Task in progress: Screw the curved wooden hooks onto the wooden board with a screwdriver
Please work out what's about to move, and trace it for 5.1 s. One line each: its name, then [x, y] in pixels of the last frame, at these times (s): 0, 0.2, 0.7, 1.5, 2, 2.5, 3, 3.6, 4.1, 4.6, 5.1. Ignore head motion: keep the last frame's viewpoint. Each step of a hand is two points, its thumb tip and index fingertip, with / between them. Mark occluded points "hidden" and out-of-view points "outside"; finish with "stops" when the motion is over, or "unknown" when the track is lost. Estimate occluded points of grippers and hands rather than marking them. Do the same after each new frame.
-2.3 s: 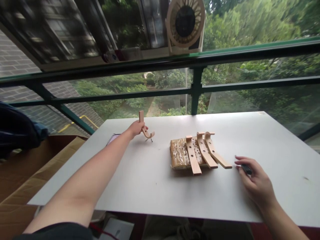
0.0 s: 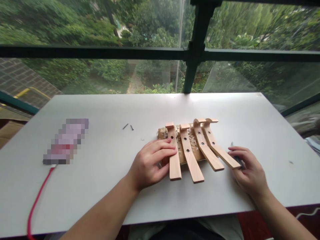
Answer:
curved wooden hook: [173, 150] [174, 151] [175, 152] [174, 150] [175, 150] [166, 145] [167, 143] [175, 148] [175, 147] [176, 147] [176, 151]
left hand: [170, 162]/[178, 153] [171, 162]/[178, 153] [170, 160]/[177, 151] [170, 158]/[176, 148] [171, 158]/[178, 149] [161, 163]/[166, 146] [164, 163]/[171, 158] [174, 167]/[186, 164] [175, 168]/[184, 164] [175, 168]/[185, 164] [129, 136]/[138, 130]

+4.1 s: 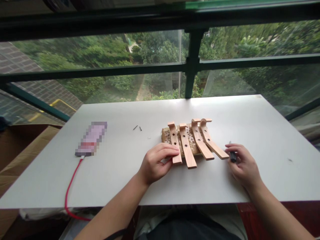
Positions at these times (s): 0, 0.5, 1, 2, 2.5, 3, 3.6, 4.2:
small dark screw: [141, 128] [141, 128] [141, 128] [141, 128] [141, 128] [141, 128] [138, 146] [153, 133]
left hand: [174, 159]/[180, 154] [174, 160]/[181, 155] [138, 135]/[146, 130] [147, 132]/[150, 130] [147, 133]/[150, 132] [143, 131]/[145, 130] [133, 147]/[140, 147] [152, 136]/[154, 132]

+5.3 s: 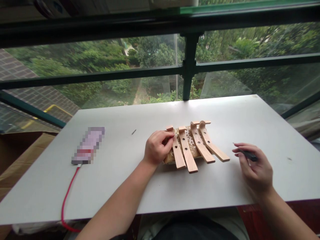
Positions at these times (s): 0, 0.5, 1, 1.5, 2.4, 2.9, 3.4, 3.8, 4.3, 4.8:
black-handled screwdriver: [249, 155] [190, 114] [179, 121] [177, 123] [175, 126] [172, 122] [173, 123] [168, 126] [174, 127] [175, 125]
right hand: [240, 155]/[241, 149] [190, 126]/[186, 115] [179, 129]/[175, 122] [177, 130]/[173, 124] [177, 134]/[171, 128] [172, 129]/[172, 124] [171, 128]/[176, 122] [175, 131]/[160, 124] [175, 127]/[181, 129] [170, 128]/[182, 128]

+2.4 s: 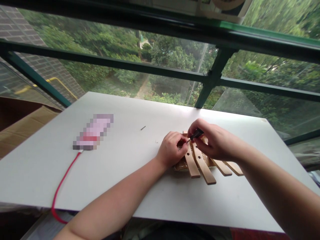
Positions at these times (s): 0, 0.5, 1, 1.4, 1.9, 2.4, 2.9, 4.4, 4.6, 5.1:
black-handled screwdriver: [197, 134] [195, 129] [195, 130] [192, 132] [195, 134] [196, 132] [193, 134] [193, 130] stops
right hand: [197, 142]/[192, 134] [193, 136]/[194, 131] [191, 134]/[199, 130] [197, 139]/[184, 129] [197, 135]/[202, 138] [190, 134]/[203, 137] [201, 136]/[201, 138] [202, 133]/[198, 132] [193, 132]/[197, 129] [188, 132]/[197, 131]

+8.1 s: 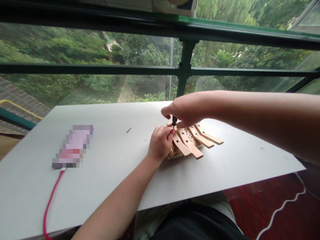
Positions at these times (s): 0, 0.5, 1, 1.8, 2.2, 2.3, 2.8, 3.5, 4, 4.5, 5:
left hand: [174, 132]/[174, 134] [173, 132]/[174, 134] [173, 132]/[175, 133] [175, 132]/[174, 134] [173, 132]/[174, 135] [173, 132]/[174, 135] [171, 132]/[172, 137] [173, 137]/[173, 137] [171, 135]/[172, 137] [167, 135]/[170, 136] [170, 133]/[170, 136]
right hand: [178, 125]/[172, 120] [173, 124]/[179, 121] [172, 124]/[176, 122] [181, 125]/[176, 123] [170, 125]/[175, 122] [169, 126]/[175, 122] [180, 119]/[171, 121] [178, 120]/[177, 124] [176, 122]/[180, 124] [178, 129]/[174, 129] [175, 124]/[178, 125]

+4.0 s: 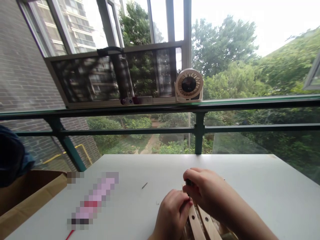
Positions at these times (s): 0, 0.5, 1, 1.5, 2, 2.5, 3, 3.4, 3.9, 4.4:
curved wooden hook: [194, 219] [193, 220] [192, 220] [194, 222] [194, 222] [198, 221] stops
black-handled screwdriver: [189, 183] [189, 190] [190, 185] [190, 184] [192, 184] [191, 181] stops
left hand: [188, 202]/[190, 205] [184, 200]/[187, 203] [187, 199]/[188, 203] [188, 198]/[189, 203] [190, 198]/[192, 201] [189, 213]/[192, 201] [193, 201]/[191, 199] [190, 198]/[191, 200] [190, 199]/[191, 199] [191, 202]/[190, 200]
right hand: [191, 186]/[195, 190] [194, 196]/[189, 196] [191, 188]/[193, 190] [190, 190]/[191, 186] [192, 189]/[192, 190] [189, 189]/[190, 185] [187, 188]/[193, 185] [190, 192]/[185, 181] [189, 189]/[191, 184] [188, 189]/[191, 186]

